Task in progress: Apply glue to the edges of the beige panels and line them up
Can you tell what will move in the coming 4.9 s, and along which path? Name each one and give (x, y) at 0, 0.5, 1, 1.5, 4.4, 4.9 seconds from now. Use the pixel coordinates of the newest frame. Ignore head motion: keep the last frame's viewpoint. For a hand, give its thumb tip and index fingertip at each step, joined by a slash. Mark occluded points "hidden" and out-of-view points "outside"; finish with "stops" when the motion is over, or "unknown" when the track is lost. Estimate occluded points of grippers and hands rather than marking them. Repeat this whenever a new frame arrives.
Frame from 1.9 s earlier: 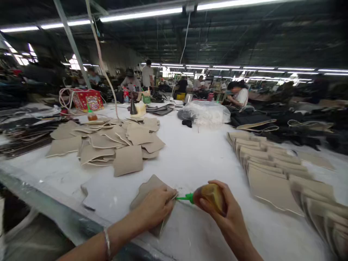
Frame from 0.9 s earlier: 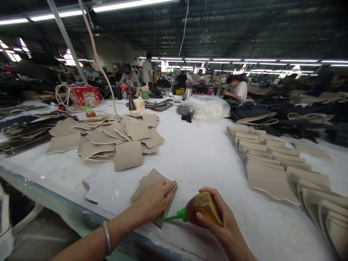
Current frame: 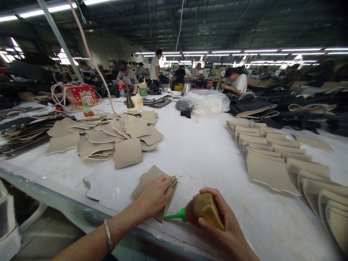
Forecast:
glue bottle with green nozzle: (202, 211) (208, 204) (208, 201) (211, 194) hidden hidden
beige panel: (154, 191) (155, 191) (154, 191) (155, 190) (293, 206) (293, 206)
beige panel: (128, 153) (128, 153) (128, 153) (128, 153) (128, 153) (118, 161)
left hand: (170, 186)/(177, 178) (170, 186)/(177, 178) (171, 185)/(177, 178) (171, 185)/(177, 179) (205, 162)/(200, 151) (126, 159)/(132, 156)
right hand: (202, 212)/(204, 191) (204, 207)/(208, 188) (205, 203)/(209, 185) (207, 200)/(213, 182) unknown

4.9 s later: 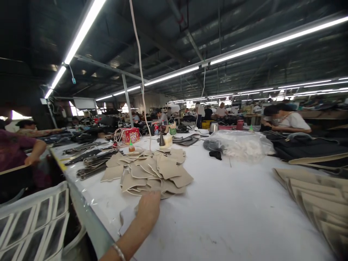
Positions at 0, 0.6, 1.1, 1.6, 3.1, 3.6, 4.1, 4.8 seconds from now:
beige panel: (148, 201) outside outside (193, 255) (195, 255) (195, 255) stops
left hand: (155, 200)/(160, 198) outside outside outside outside outside outside/(225, 256) outside/(221, 251)

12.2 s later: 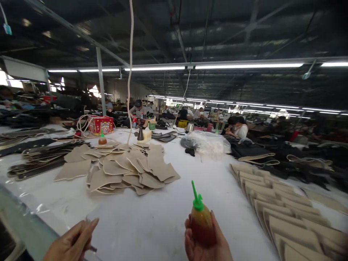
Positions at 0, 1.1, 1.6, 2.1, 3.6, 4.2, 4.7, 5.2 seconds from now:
glue bottle with green nozzle: (202, 223) (237, 236) (234, 240) (240, 255) (204, 231) (205, 227) (207, 231) (206, 227)
beige panel: (142, 188) (157, 185) (162, 235) (155, 229) (153, 230) (154, 231) stops
right hand: (204, 213)/(193, 218) (243, 226)/(230, 226) (238, 234)/(233, 226) (241, 250)/(239, 237) (196, 236)/(202, 213) (198, 231)/(205, 212) (200, 230)/(206, 215) (201, 230)/(207, 216)

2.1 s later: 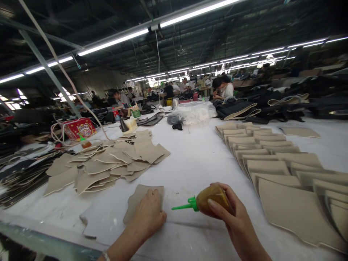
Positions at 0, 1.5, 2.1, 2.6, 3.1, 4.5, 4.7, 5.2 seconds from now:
glue bottle with green nozzle: (213, 202) (182, 194) (184, 190) (187, 192) (186, 189) (186, 199) (184, 205) (183, 210)
left hand: (158, 212)/(158, 201) (156, 210)/(166, 195) (155, 208)/(165, 200) (156, 209)/(164, 199) (156, 209)/(164, 193) (156, 210)/(156, 207) stops
right hand: (212, 198)/(214, 188) (176, 199)/(180, 179) (179, 195)/(184, 178) (181, 194)/(186, 180) (181, 193)/(188, 180) (181, 205)/(187, 189) (180, 212)/(184, 193) (181, 216)/(184, 194)

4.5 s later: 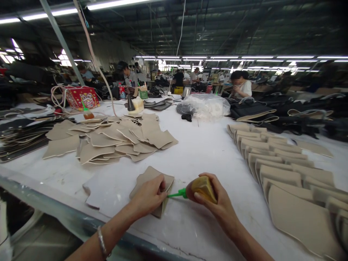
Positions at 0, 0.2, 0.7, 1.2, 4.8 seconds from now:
glue bottle with green nozzle: (200, 191) (199, 196) (197, 201) (202, 181) (289, 218)
beige panel: (152, 191) (152, 190) (152, 191) (152, 190) (319, 237)
left hand: (163, 194)/(163, 191) (162, 194)/(163, 191) (163, 193)/(163, 191) (162, 193)/(163, 191) (178, 204)/(180, 190)
right hand: (195, 196)/(201, 180) (195, 202)/(198, 184) (195, 206)/(198, 185) (198, 183)/(204, 171) (306, 216)/(288, 205)

